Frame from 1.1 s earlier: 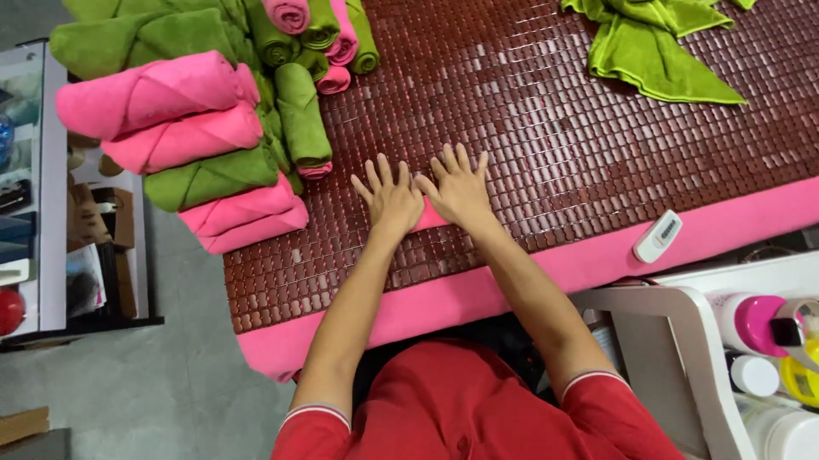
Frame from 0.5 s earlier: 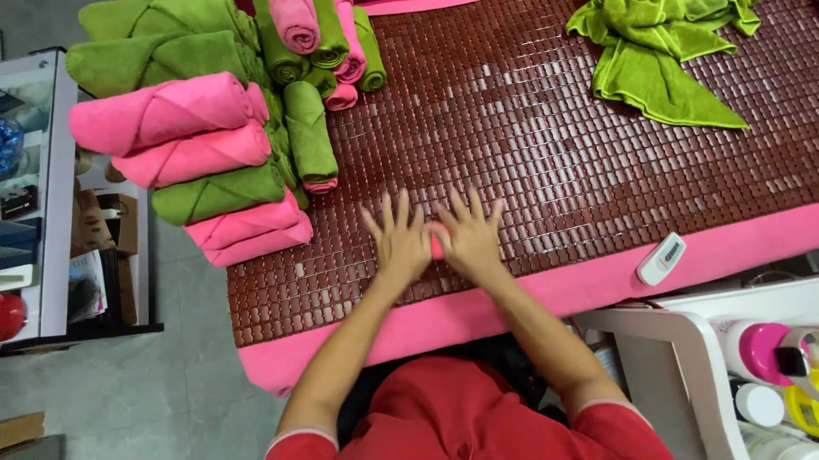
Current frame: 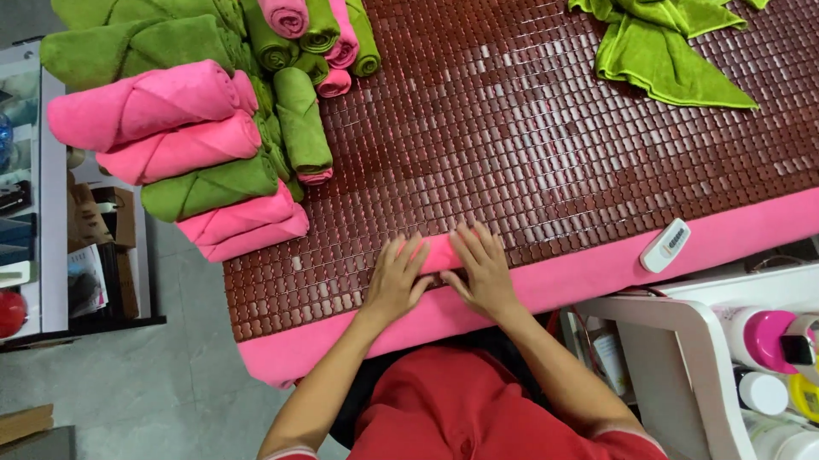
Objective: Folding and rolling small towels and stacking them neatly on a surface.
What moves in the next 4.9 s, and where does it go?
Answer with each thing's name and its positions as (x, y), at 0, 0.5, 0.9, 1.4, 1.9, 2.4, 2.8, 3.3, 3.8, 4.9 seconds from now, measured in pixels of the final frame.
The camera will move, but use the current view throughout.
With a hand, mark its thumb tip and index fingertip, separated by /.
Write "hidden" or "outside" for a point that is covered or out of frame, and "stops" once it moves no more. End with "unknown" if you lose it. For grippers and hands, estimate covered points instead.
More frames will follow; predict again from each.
small rolled pink towel: (439, 253) (438, 248) (435, 246) (448, 237) (433, 238) (435, 236) (384, 187) (339, 129) stops
loose green towel: (660, 66) (660, 66) (660, 66) (660, 66) (660, 66) (660, 66) (660, 66) (660, 66) (660, 66) (555, 170)
left hand: (430, 272)/(428, 238) (414, 280)/(415, 229) (410, 280)/(409, 226) (421, 268)/(431, 218) (398, 268)/(395, 224) (431, 247)/(440, 220) (391, 208)/(377, 175) (369, 164)/(366, 161) (431, 197)/(428, 176) (462, 205)/(462, 189)
right hand: (441, 269)/(450, 228) (452, 269)/(455, 219) (468, 270)/(467, 214) (473, 257)/(473, 213) (469, 256)/(469, 217) (466, 252)/(476, 203) (463, 243)/(469, 214) (460, 240)/(463, 222) (474, 222)/(477, 212) (543, 202)/(539, 196)

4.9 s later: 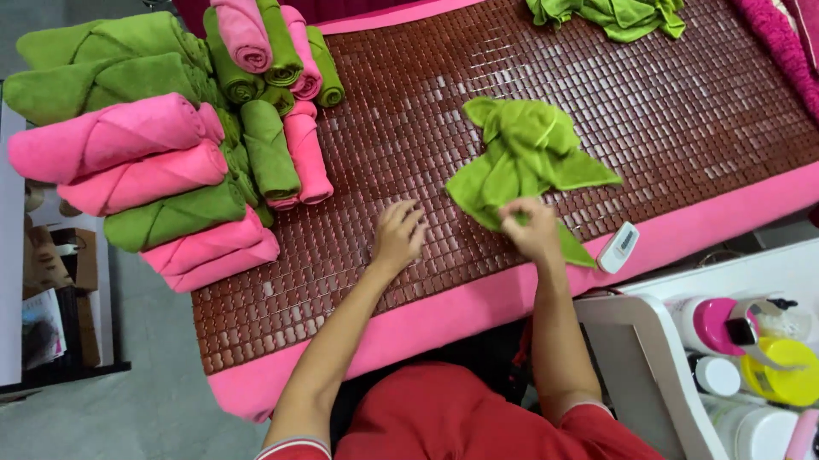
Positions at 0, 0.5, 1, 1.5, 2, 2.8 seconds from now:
loose green towel: (509, 189) (504, 234) (458, 255) (429, 313) (464, 313) (449, 421)
loose green towel: (531, 132) (509, 157) (636, 159) stops
left hand: (429, 227)/(429, 211) (474, 247)/(480, 247) (445, 252)/(440, 252) (459, 254)/(454, 256) (444, 218)/(447, 220) (360, 301)/(384, 297)
right hand: (504, 219)/(499, 214) (512, 179)/(534, 139) (521, 203)/(532, 195) (460, 269)/(467, 255) (524, 254)/(505, 231) (637, 245)/(631, 267)

